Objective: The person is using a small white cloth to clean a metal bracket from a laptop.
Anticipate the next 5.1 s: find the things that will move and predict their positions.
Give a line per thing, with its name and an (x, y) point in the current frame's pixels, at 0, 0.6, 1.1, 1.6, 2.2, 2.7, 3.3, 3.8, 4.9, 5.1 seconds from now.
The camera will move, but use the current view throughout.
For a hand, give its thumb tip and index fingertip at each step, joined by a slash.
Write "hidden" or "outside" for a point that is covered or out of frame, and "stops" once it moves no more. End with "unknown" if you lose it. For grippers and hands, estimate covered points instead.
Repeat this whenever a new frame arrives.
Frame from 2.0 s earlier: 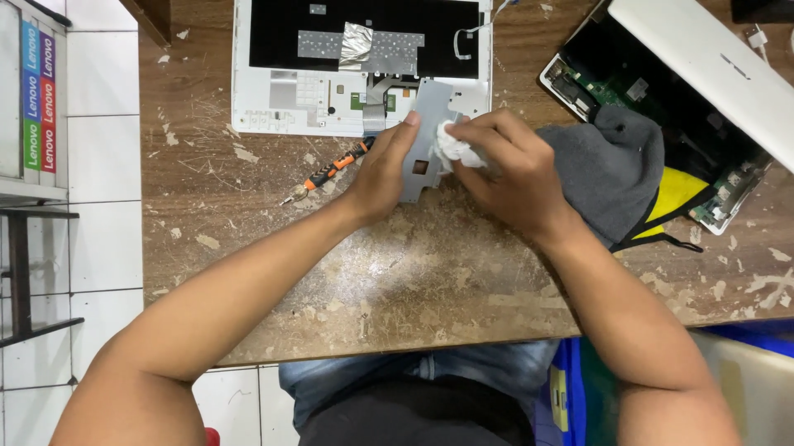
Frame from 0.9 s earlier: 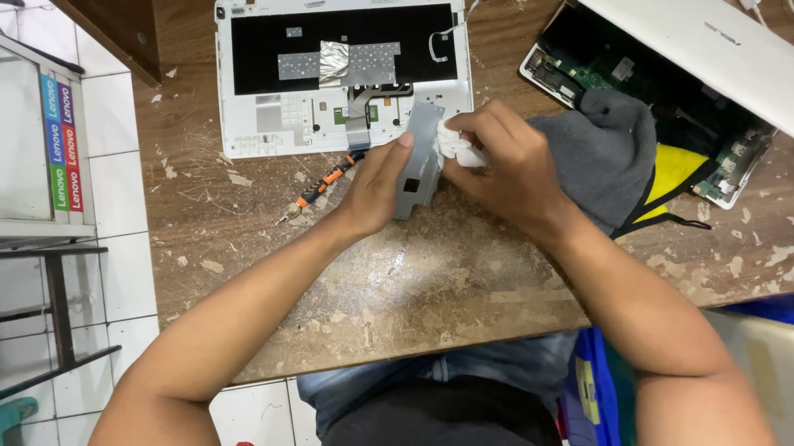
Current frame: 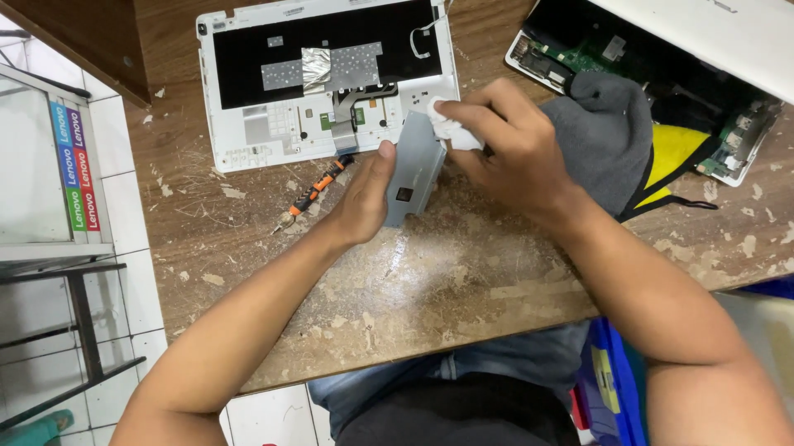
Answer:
gray metal bracket: (413, 168) (412, 174) (412, 175) (402, 160) (390, 143) (378, 146) (410, 160) (413, 159) (402, 145) (411, 152)
small white cloth: (453, 128) (440, 143) (439, 143) (410, 179) (400, 217) (416, 192) (441, 150) stops
left hand: (386, 139)/(439, 148) (383, 150)/(444, 138) (387, 153)/(444, 136) (365, 138)/(420, 105) (347, 144)/(404, 115) (329, 115)/(414, 132) (408, 146)/(438, 124) (416, 152)/(442, 142) (395, 144)/(418, 150) (408, 154)/(424, 161)
right hand: (447, 126)/(440, 112) (433, 139)/(422, 125) (433, 139)/(426, 131) (410, 175)/(399, 179) (403, 207)/(388, 213) (411, 194)/(405, 179) (422, 151)/(430, 129) (427, 149)/(436, 130) (423, 155)/(437, 139) (424, 153)/(438, 137)

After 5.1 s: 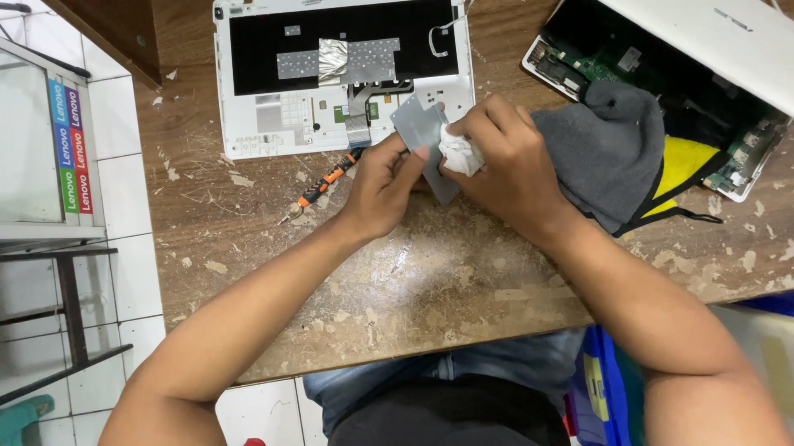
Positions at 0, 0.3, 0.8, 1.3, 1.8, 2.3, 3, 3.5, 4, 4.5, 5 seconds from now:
gray metal bracket: (427, 149) (433, 155) (432, 157) (411, 135) (405, 128) (433, 156) (410, 141) (418, 144) (427, 150) (401, 148) (417, 157)
small white cloth: (459, 151) (461, 148) (458, 144) (451, 153) (455, 153) (464, 146) (458, 147) (459, 158) (498, 117) (463, 150) (467, 138)
left hand: (424, 151)/(439, 158) (431, 156)/(443, 170) (428, 156)/(433, 179) (404, 132)/(424, 141) (393, 130)/(414, 134) (431, 152)/(444, 170) (410, 116)/(425, 126) (422, 135)/(434, 136) (423, 139)/(439, 123) (374, 116)/(445, 105) (401, 149)/(429, 180)
right hand: (439, 151)/(456, 135) (441, 143)/(460, 130) (444, 136)/(457, 125) (435, 147)/(448, 136) (438, 150)/(451, 138) (448, 137)/(463, 128) (441, 144)/(433, 133) (443, 151)/(438, 147) (483, 101)/(491, 100) (450, 144)/(450, 133) (456, 132)/(452, 126)

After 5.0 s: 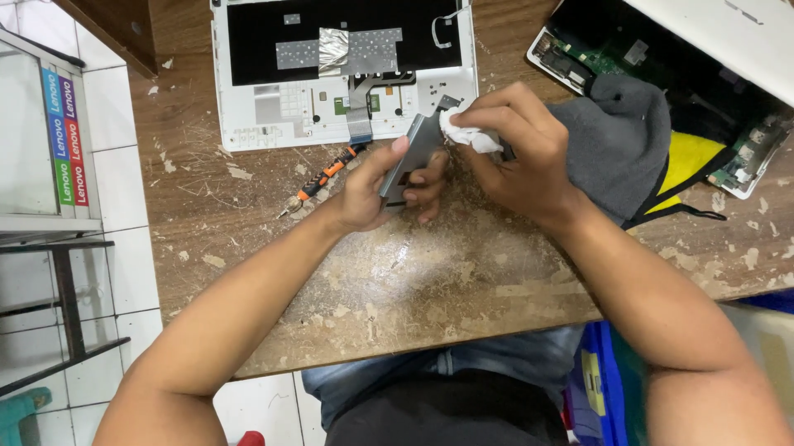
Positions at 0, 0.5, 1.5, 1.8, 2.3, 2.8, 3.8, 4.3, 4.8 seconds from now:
gray metal bracket: (418, 151) (423, 156) (421, 157) (426, 166) (432, 173) (430, 171) (415, 155) (412, 152) (403, 145)
small white cloth: (470, 131) (470, 121) (464, 125) (457, 149) (462, 146) (445, 167) (425, 211) (429, 204) (449, 204)
left hand: (403, 143)/(430, 175) (413, 168)/(460, 145) (404, 123)/(447, 175) (383, 130)/(457, 194) (393, 130)/(459, 203) (390, 135)/(455, 202) (380, 108)/(457, 127) (383, 108)/(449, 107) (370, 110)/(434, 98)
right hand: (459, 125)/(455, 119) (475, 117)/(462, 109) (476, 123)/(459, 117) (452, 141)/(437, 141) (459, 137)/(442, 134) (446, 162)/(427, 157) (432, 190)/(403, 203) (454, 189)/(412, 197) (443, 205)/(436, 198)

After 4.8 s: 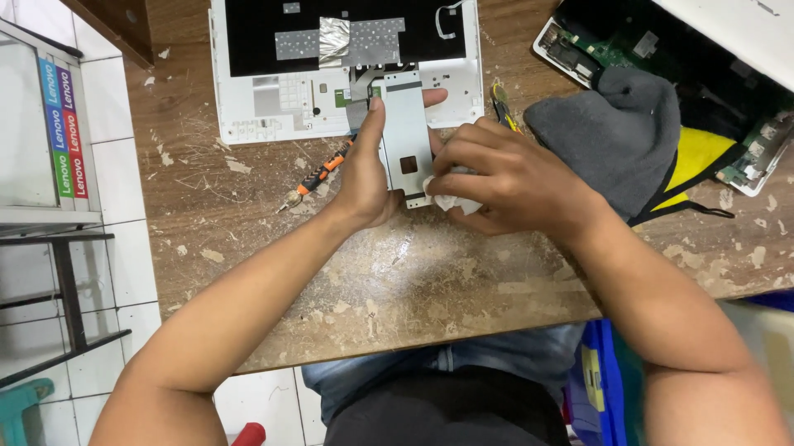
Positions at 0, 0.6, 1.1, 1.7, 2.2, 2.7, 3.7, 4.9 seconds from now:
gray metal bracket: (406, 139) (394, 134) (398, 136) (404, 136) (432, 164) (433, 175) (423, 159) (405, 143)
small white cloth: (453, 199) (441, 212) (462, 185) (441, 192) (472, 139) (460, 153) (458, 156) (436, 209)
left hand: (372, 102)/(438, 90) (358, 101)/(423, 86) (360, 102)/(424, 89) (369, 107)/(433, 85) (402, 130)/(469, 161) (405, 132)/(457, 193) (387, 114)/(450, 137) (361, 107)/(432, 112)
right hand: (446, 200)/(439, 194) (435, 202)/(420, 195) (466, 177)/(436, 171) (438, 180)/(422, 179) (465, 128)/(451, 120) (450, 137)/(435, 134) (442, 149)/(432, 139) (440, 189)/(415, 197)

